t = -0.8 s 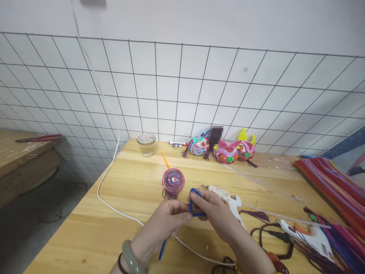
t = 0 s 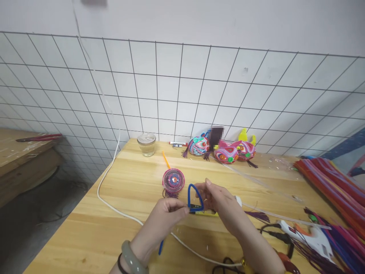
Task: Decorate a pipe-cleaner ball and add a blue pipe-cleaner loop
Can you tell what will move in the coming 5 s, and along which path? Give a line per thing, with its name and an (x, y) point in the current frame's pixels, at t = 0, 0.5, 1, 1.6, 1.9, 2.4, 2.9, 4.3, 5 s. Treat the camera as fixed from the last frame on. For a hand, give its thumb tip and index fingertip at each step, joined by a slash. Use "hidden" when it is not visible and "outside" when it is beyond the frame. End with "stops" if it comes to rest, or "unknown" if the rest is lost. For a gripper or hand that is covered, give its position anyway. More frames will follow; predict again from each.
blue pipe cleaner loop: (193, 203) (189, 200) (189, 199) (189, 198) (192, 199) (193, 200) (187, 195) (191, 196) (190, 197)
left hand: (193, 209)/(190, 215) (191, 205)/(187, 212) (192, 206)/(187, 212) (191, 205)/(186, 211) (194, 209)/(188, 215) (194, 209)/(190, 216) (187, 201)/(186, 206) (191, 207)/(192, 213) (190, 206)/(190, 213)
right hand: (204, 181)/(196, 194) (193, 197)/(191, 202) (194, 196)/(193, 204) (191, 199)/(188, 199) (186, 208)/(192, 211) (188, 203)/(191, 208) (198, 185)/(196, 204) (186, 202)/(189, 210) (186, 204)/(188, 209)

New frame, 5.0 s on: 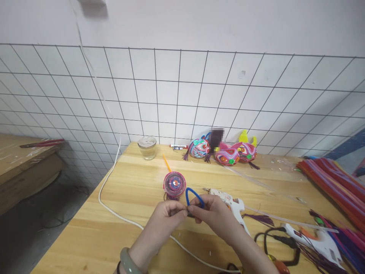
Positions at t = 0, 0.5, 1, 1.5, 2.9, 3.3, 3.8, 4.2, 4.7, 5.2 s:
blue pipe cleaner loop: (192, 201) (192, 201) (190, 202) (189, 202) (189, 201) (189, 204) (189, 208) (186, 206) (179, 199) (178, 195)
left hand: (191, 210)/(192, 218) (192, 211)/(192, 217) (188, 205)/(184, 218) (190, 205)/(183, 216) (189, 206)/(189, 214) (192, 210)/(188, 219) (194, 214)/(189, 219) (190, 210)/(185, 213) (183, 201)/(181, 202) (181, 199)/(180, 200)
right hand: (188, 207)/(189, 213) (188, 208)/(191, 210) (187, 211)/(188, 214) (187, 213)/(187, 211) (186, 212)/(185, 204) (187, 215)/(187, 208) (189, 218)/(188, 210) (210, 204)/(207, 193) (234, 219)/(248, 230) (235, 212)/(243, 223)

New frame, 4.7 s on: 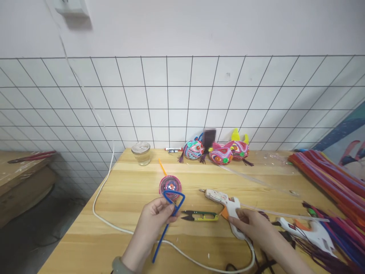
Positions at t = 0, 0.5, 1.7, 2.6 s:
blue pipe cleaner loop: (173, 203) (172, 200) (175, 201) (201, 228)
white hot glue gun with orange trigger: (229, 205) (230, 203) (229, 213) (229, 211)
left hand: (177, 206)/(176, 207) (175, 203)/(174, 204) (177, 204)/(176, 205) (205, 232)/(200, 237)
right hand: (230, 218)/(244, 228) (231, 211)/(239, 221) (218, 227)/(213, 221) (213, 223)/(212, 218)

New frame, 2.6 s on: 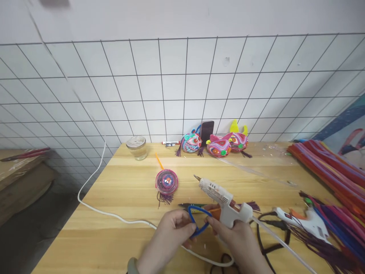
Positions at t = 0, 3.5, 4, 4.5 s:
blue pipe cleaner loop: (197, 221) (169, 192) stops
left hand: (201, 226)/(196, 231) (171, 196)/(172, 198) stops

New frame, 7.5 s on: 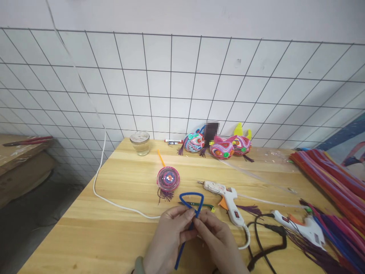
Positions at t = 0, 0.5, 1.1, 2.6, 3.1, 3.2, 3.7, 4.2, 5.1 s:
blue pipe cleaner loop: (193, 206) (193, 206) (193, 206) (194, 206) (194, 206) (194, 206) (198, 215) stops
left hand: (195, 209)/(196, 212) (194, 209)/(196, 211) (195, 208)/(197, 210) (195, 210)/(196, 212) (195, 210)/(197, 213) (194, 211)/(196, 213) (199, 219)/(195, 221) (201, 221)/(197, 224) (200, 220)/(197, 223)
right hand: (195, 219)/(193, 230) (194, 220)/(191, 230) (194, 220)/(190, 230) (193, 220)/(191, 231) (193, 223)/(187, 228) (193, 223)/(188, 227) (211, 210)/(205, 208) (205, 214)/(198, 217) (204, 213)/(199, 218)

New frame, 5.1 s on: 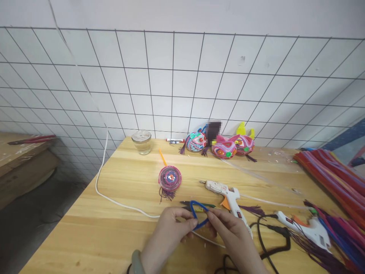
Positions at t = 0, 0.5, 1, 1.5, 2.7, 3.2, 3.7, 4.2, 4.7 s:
blue pipe cleaner loop: (198, 215) (197, 213) (198, 210) (198, 211) (197, 212) (196, 210) (194, 198) (199, 178) (200, 180)
left hand: (202, 220)/(199, 223) (197, 218)/(196, 220) (195, 211)/(198, 215) (196, 214)/(196, 218) (195, 216)/(195, 221) (194, 215)/(193, 222) (192, 201)/(190, 206) (197, 182)/(196, 187) (199, 184)/(197, 187)
right hand: (206, 213)/(201, 218) (206, 213)/(200, 217) (206, 212)/(201, 219) (206, 212)/(201, 219) (207, 212)/(201, 221) (206, 210)/(202, 225) (207, 199)/(202, 207) (210, 179)/(204, 183) (211, 181)/(205, 183)

